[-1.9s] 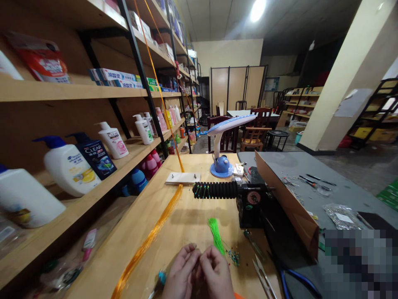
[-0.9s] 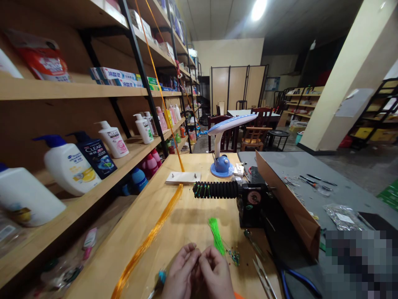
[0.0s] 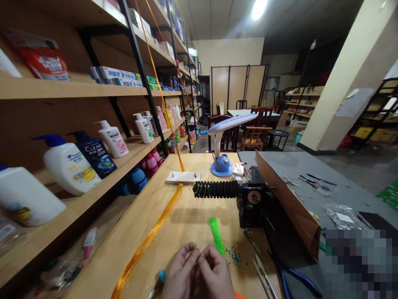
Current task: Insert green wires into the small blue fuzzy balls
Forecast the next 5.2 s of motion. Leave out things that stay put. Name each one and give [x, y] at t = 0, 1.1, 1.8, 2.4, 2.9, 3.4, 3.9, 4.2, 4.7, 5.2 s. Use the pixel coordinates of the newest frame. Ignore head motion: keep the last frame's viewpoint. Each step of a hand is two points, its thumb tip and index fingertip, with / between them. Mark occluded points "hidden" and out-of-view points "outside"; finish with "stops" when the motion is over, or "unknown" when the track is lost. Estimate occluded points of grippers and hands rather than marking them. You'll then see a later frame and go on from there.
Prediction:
thin green wire with small bead: [198, 252] [213, 260] [223, 268] [232, 262] [232, 258] [230, 256] [230, 257] [230, 257] [229, 253] [230, 249]
metal thread snips: [264, 277] [256, 266] [263, 264] [241, 266] [238, 267] [237, 264] [236, 264] [236, 264] [250, 265] [250, 265]
left hand: [202, 249]/[196, 246] [211, 258]/[207, 250] [225, 268]/[219, 265] [230, 262]/[227, 259] [233, 259]/[228, 257] [233, 259]/[228, 257] [233, 258]/[228, 256] [233, 259]/[228, 256] [234, 256]/[228, 250] [235, 253]/[230, 246]
right hand: [194, 253]/[201, 266] [261, 276]/[253, 265] [270, 273]/[260, 267] [244, 272]/[237, 270] [234, 269]/[231, 269] [233, 267]/[230, 268] [232, 266]/[230, 268] [233, 266]/[230, 270] [249, 264]/[249, 260] [258, 264]/[254, 265]

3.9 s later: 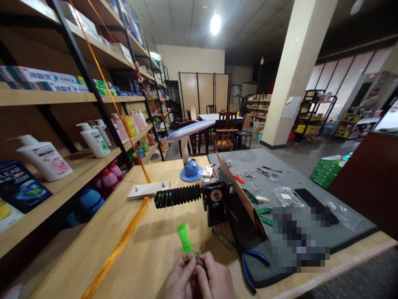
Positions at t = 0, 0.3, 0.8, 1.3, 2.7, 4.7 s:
thin green wire with small bead: [195, 257] [195, 257] [196, 254] [196, 250] [196, 254] [209, 219]
metal thread snips: [201, 262] [201, 262] [216, 258] [217, 258] [215, 258] hidden
left hand: [197, 257]/[194, 257] [197, 257]/[194, 257] [199, 255]/[195, 252] [201, 252]/[197, 247] [199, 257]/[195, 250] [213, 217]/[206, 219]
right hand: [198, 265]/[197, 268] [198, 265]/[197, 270] [217, 258]/[217, 254] [224, 255]/[221, 257] [219, 267]/[216, 266] unknown

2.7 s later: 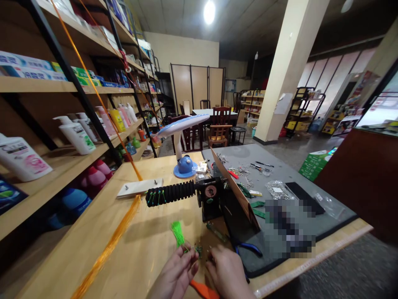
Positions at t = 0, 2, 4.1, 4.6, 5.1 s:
thin green wire with small bead: [191, 250] [204, 215] [205, 211] stops
dark green lighter: [216, 233] hidden [206, 215] stops
left hand: [193, 253]/[190, 246] [207, 213]/[200, 215] [210, 209]/[201, 210] stops

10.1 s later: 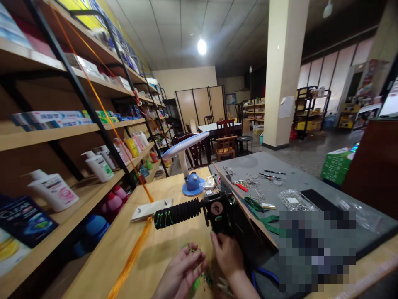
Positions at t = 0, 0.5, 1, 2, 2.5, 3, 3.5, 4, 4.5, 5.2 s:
thin green wire with small bead: [194, 248] [188, 263] [187, 268] outside outside outside outside outside outside outside
dark green lighter: [213, 233] [219, 250] [217, 250] [229, 257] stops
left hand: [200, 252]/[195, 245] [191, 269]/[189, 261] [189, 271]/[187, 263] outside outside outside outside outside outside outside
right hand: [214, 231]/[213, 245] [221, 249]/[223, 247] [218, 246]/[218, 246] outside outside outside outside outside outside [182, 288]/[182, 288]

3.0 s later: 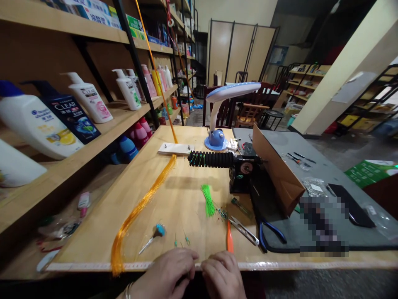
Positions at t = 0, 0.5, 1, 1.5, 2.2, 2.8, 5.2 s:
thin green wire with small bead: [197, 263] [197, 264] [196, 264] [200, 240] [192, 219] [191, 217] [195, 219]
left hand: [187, 277]/[202, 283] [185, 276]/[201, 287] [185, 272]/[201, 283] [195, 257]/[198, 258] [200, 224]/[196, 223] [201, 221]/[195, 220] [197, 219]/[196, 209]
right hand: [209, 271]/[201, 266] [209, 270]/[202, 264] [202, 269]/[196, 270] [205, 237]/[206, 247] [206, 213]/[201, 212] [201, 211]/[197, 214] [191, 224]/[198, 229]

